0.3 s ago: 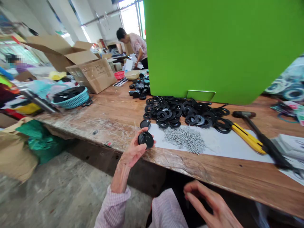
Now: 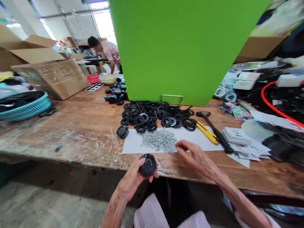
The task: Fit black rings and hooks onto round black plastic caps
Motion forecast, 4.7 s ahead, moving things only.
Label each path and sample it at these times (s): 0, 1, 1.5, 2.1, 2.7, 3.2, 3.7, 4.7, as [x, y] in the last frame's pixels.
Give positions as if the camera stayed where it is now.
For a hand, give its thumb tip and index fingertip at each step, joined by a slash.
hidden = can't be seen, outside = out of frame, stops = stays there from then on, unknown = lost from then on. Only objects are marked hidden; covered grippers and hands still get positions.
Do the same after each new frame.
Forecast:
round black plastic cap: [148, 165] [159, 162] [161, 161] stops
black ring with hook: hidden [174, 117] [178, 157] [170, 194] [158, 199] [163, 193] [186, 184] [151, 160]
left hand: [145, 158]/[152, 156] [159, 155]/[158, 153] [172, 152]/[176, 148] [175, 194]/[176, 193] [159, 184]/[165, 184] [163, 182]/[172, 185] [167, 165]/[162, 151] [157, 160]/[152, 154]
right hand: [178, 147]/[176, 150] [177, 114]/[177, 114] [186, 163]/[184, 159] [182, 208]/[170, 195] [180, 167]/[176, 165] [169, 176]/[165, 172] [195, 171]/[192, 171] [189, 149]/[187, 150]

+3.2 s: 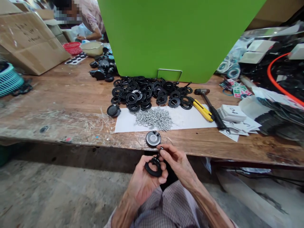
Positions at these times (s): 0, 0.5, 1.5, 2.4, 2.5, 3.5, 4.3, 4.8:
black ring with hook: [153, 167] [177, 158] [143, 138] [140, 140] [140, 140] [148, 142] [173, 138] [159, 133]
left hand: [154, 157]/[163, 160] [159, 142]/[154, 129] [148, 138]/[143, 133] [139, 136]/[142, 134] [142, 137]/[140, 134] [144, 133]/[150, 134] [160, 145]/[157, 132] [159, 142]/[155, 125]
right hand: [160, 152]/[157, 148] [186, 147]/[183, 146] [182, 127]/[180, 127] [181, 126]/[180, 127] [183, 126]/[180, 126] [162, 133]/[163, 132] [189, 138]/[189, 142] [176, 132]/[177, 137]

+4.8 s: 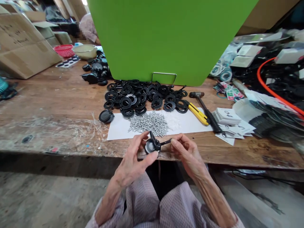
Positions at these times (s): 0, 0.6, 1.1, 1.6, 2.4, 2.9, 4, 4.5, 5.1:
round black plastic cap: [152, 147] [153, 148] [152, 147] [152, 148] [152, 147] [152, 149] [156, 150] [157, 151] [154, 148]
black ring with hook: [154, 141] [145, 141] [146, 146] [145, 148] [145, 147] [145, 149] [140, 147] [143, 147] [145, 150]
left hand: [154, 150]/[150, 132] [148, 147]/[144, 132] [149, 157]/[146, 137] [150, 157]/[147, 138] [150, 153]/[144, 139] [150, 155]/[143, 140] [139, 142]/[144, 143] [146, 145]/[143, 141] [151, 155]/[142, 141]
right hand: [172, 140]/[173, 144] [161, 143]/[157, 142] [164, 146]/[157, 144] [163, 149]/[158, 148] [163, 153]/[157, 146] [163, 109]/[162, 109] [179, 146]/[178, 148] [168, 147]/[167, 150] [164, 149]/[161, 145]

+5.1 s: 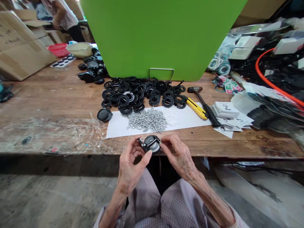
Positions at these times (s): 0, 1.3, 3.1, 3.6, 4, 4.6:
round black plastic cap: [152, 144] [155, 144] [81, 136] stops
black ring with hook: [143, 146] [161, 138] [76, 121] stops
round black plastic cap: hidden hidden hidden [100, 113] [126, 126] [165, 143]
left hand: [150, 150]/[140, 137] [160, 147]/[159, 126] [67, 117]/[59, 110] [111, 119]/[110, 109] [125, 125]/[125, 119] [138, 136]/[141, 134]
right hand: [162, 145]/[159, 141] [158, 145]/[150, 138] [153, 156]/[145, 151] [151, 151]/[148, 148] [156, 147]/[153, 142] [170, 142]/[169, 140]

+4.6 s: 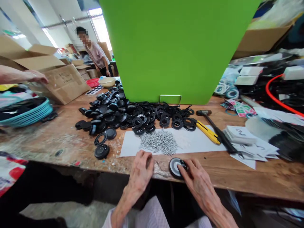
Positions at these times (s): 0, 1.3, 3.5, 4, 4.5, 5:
black ring with hook: [190, 125] [187, 123] [168, 220] [152, 182] [156, 179] [163, 180]
left hand: [151, 157]/[153, 155] [139, 145]/[142, 144] outside [148, 169]/[156, 171] [153, 168]/[161, 169] [160, 168]/[164, 168]
right hand: [183, 167]/[181, 165] [179, 124]/[180, 122] outside [188, 149]/[185, 149] [187, 160]/[181, 158] [197, 152]/[194, 150]

